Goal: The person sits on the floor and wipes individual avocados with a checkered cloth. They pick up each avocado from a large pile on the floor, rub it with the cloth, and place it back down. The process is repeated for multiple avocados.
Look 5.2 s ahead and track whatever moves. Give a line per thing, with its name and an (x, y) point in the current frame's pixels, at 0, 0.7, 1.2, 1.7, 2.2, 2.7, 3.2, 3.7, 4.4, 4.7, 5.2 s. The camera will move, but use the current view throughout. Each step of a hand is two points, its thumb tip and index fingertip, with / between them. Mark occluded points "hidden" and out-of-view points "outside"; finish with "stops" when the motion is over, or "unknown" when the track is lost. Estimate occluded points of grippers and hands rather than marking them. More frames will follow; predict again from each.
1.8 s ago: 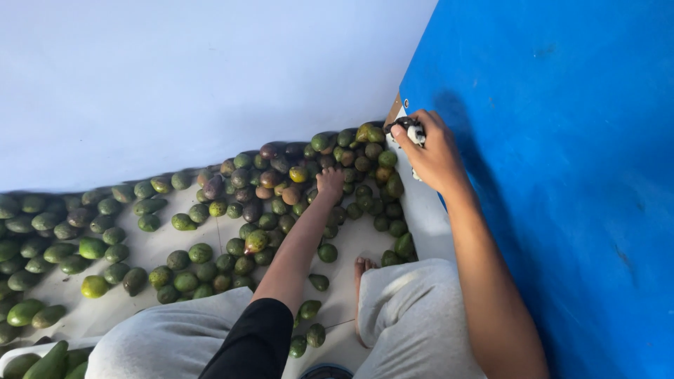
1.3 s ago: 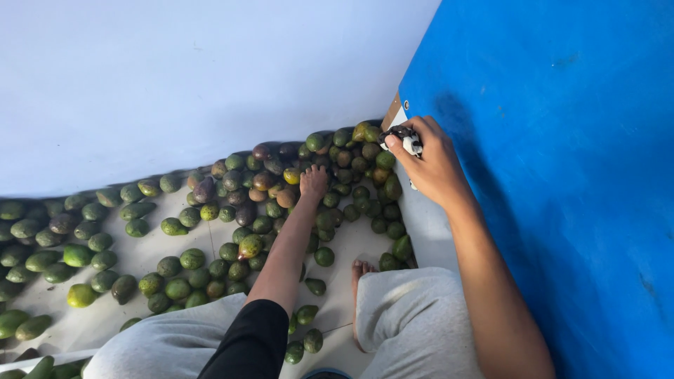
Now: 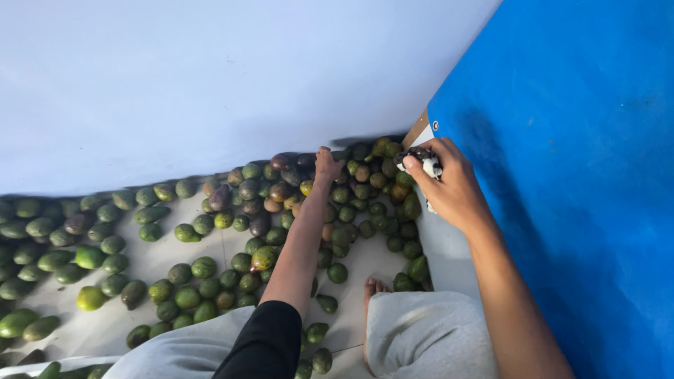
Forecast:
black-and-white checkered cloth: (423, 162) (389, 159) (358, 171) (375, 161) (370, 169) (361, 178) (357, 172) (353, 173) (347, 150) (357, 165) (341, 171)
dark green rough avocado: (336, 168) (315, 376) hidden hidden hidden hidden hidden hidden hidden hidden hidden
left hand: (346, 158)/(330, 148) (339, 150)/(320, 119) (361, 274)/(356, 211) (345, 228)/(321, 179) (348, 204)/(300, 174) (340, 196)/(296, 157) (329, 193)/(299, 151) (311, 246)/(313, 192) (326, 197)/(280, 162) (334, 196)/(284, 164) (338, 195)/(287, 160)
right hand: (406, 157)/(414, 157) (393, 136)/(387, 129) (349, 158)/(353, 134) (371, 155)/(387, 123) (373, 155)/(367, 146) (366, 165)/(360, 140) (363, 151)/(356, 129) (356, 150)/(335, 149) (361, 137)/(355, 120) (363, 157)/(373, 130) (366, 147)/(342, 132)

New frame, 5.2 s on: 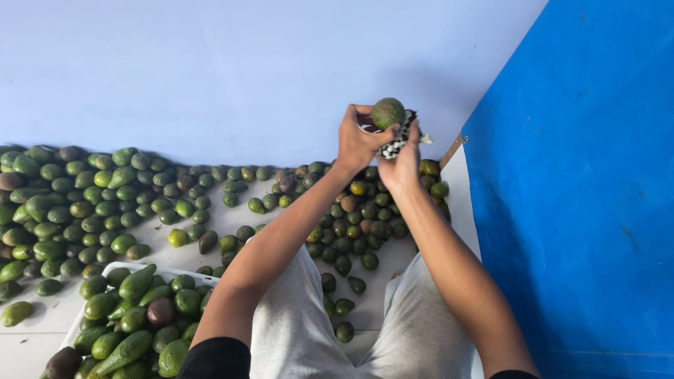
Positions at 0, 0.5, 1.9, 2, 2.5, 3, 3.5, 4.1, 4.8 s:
black-and-white checkered cloth: (398, 137) (398, 142) (394, 132) (402, 119) (400, 124) (409, 122) (402, 122) (418, 116) (400, 135)
dark green rough avocado: (388, 114) (391, 119) (377, 127) (382, 131) (375, 116) (387, 133) (381, 120) (390, 126) (382, 118)
left hand: (400, 127)/(371, 113) (400, 132)/(375, 112) (387, 134)/(372, 116) (389, 143)/(376, 117) (385, 127)/(365, 109) (381, 135)/(381, 120) (387, 134)/(371, 112) (398, 138)/(376, 116) (391, 130)/(368, 111)
right hand: (418, 118)/(402, 114) (415, 120)/(395, 117) (381, 126)/(392, 122) (392, 116)/(401, 115) (394, 113)/(399, 112) (412, 105)/(409, 104) (407, 108)/(404, 113) (420, 103)/(417, 104) (419, 117)/(402, 115)

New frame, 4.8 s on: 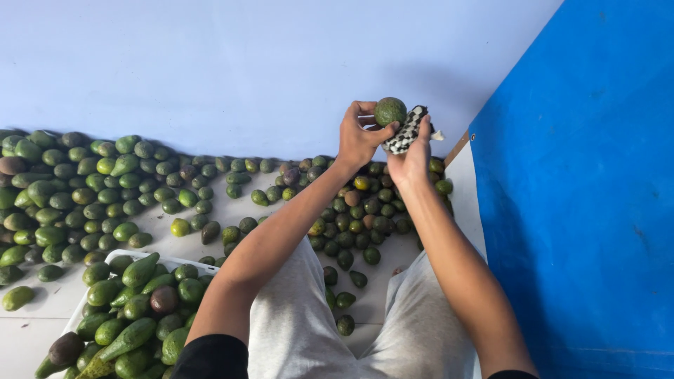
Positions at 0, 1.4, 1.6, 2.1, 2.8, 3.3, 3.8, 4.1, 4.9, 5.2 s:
black-and-white checkered cloth: (406, 131) (412, 139) (411, 140) (414, 143) (434, 145) (435, 161) (438, 186) (441, 198) (421, 136) (421, 118)
dark green rough avocado: (390, 113) (241, 113) (192, 184) (154, 328) (154, 319) stops
speckled green avocado: (259, 197) (259, 197) (259, 197) (259, 197) (259, 197) (259, 197) (259, 197) (254, 201) (322, 95) (394, 101)
left hand: (399, 125)/(376, 105) (232, 98)/(235, 99) (169, 170)/(187, 170) (151, 330)/(139, 319) (156, 271)/(172, 276) (230, 154)/(233, 157) (251, 181)/(248, 180) (256, 193)/(250, 202) (327, 106)/(321, 94) (398, 121)/(386, 100)
right hand: (427, 113)/(410, 110) (402, 137)/(405, 139) (400, 139)/(405, 141) (404, 141)/(407, 144) (420, 143)/(427, 141) (422, 163)/(427, 157) (427, 189)/(427, 185) (431, 205)/(426, 194) (419, 118)/(418, 119) (428, 100)/(419, 103)

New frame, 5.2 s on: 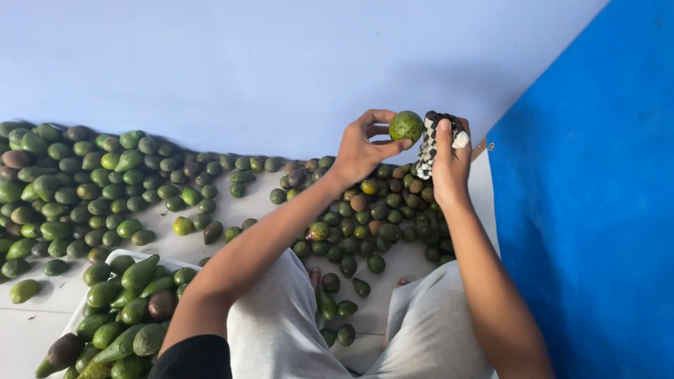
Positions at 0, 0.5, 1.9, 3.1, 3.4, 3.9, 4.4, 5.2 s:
black-and-white checkered cloth: (436, 142) (435, 147) (439, 137) (419, 135) (403, 152) (424, 142) (441, 137) (435, 133)
speckled green avocado: (405, 128) (414, 149) (415, 155) (404, 160) (392, 156) (386, 128) (420, 149) (411, 133)
left hand: (410, 147)/(397, 120) (413, 162)/(409, 134) (410, 164)/(409, 135) (406, 169)/(400, 144) (405, 164)/(399, 141) (398, 132)/(381, 117) (409, 146)/(407, 132) (415, 144)/(397, 119)
right hand: (445, 124)/(434, 125) (445, 128)/(436, 122) (452, 123)/(441, 113) (407, 129)/(407, 132) (389, 145)/(396, 140) (419, 135)/(418, 135) (449, 124)/(444, 121) (440, 120)/(442, 113)

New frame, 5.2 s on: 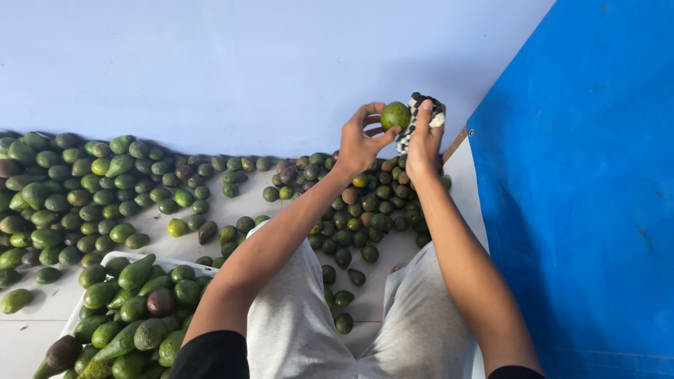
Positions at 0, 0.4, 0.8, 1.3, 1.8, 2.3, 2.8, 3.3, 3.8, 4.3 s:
black-and-white checkered cloth: (419, 118) (411, 119) (416, 118) (405, 127) (389, 137) (410, 128) (383, 140) (416, 131) (414, 131) (411, 141)
speckled green avocado: (396, 118) (389, 117) (392, 121) (383, 115) (376, 111) (391, 134) (374, 148) (310, 127) (172, 210) hidden
left hand: (401, 129)/(383, 108) (397, 125)/(376, 110) (399, 127)/(381, 113) (389, 119)/(373, 109) (383, 115)/(367, 108) (396, 141)/(387, 117) (387, 147)/(377, 136) (306, 108)/(321, 116) (156, 190)/(176, 192) (139, 353)/(105, 353)
right hand: (423, 104)/(424, 100) (420, 106)/(414, 106) (420, 102)/(423, 94) (412, 109)/(415, 104) (411, 123)/(400, 124) (407, 105)/(404, 112) (371, 137)/(376, 134) (404, 128)/(410, 127) (403, 125)/(409, 128) (402, 140)/(406, 139)

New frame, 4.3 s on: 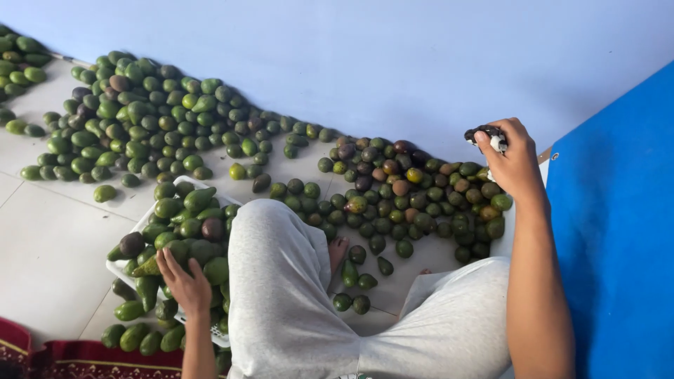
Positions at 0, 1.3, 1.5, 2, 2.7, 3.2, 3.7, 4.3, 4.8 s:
black-and-white checkered cloth: (489, 138) (513, 167) (515, 174) (535, 188) (493, 155) (521, 129) (515, 121) (515, 115) (524, 111)
round bright green avocado: (312, 191) (312, 191) (312, 191) (308, 190) (352, 103) (491, 114) stops
left hand: (190, 260)/(166, 250) (271, 226)/(267, 216) (293, 198)/(290, 192) (317, 192)/(303, 183) (347, 106)/(346, 93) (483, 124)/(487, 93) (497, 125)/(492, 100) (488, 125)/(478, 98) (491, 130)/(482, 103)
right hand: (480, 135)/(484, 134) (499, 162)/(505, 159) (501, 168)/(504, 162) (517, 187)/(528, 171) (484, 146)/(487, 144) (534, 102)/(524, 106) (524, 98)/(521, 99) (529, 100)/(519, 102) (534, 96)/(525, 96)

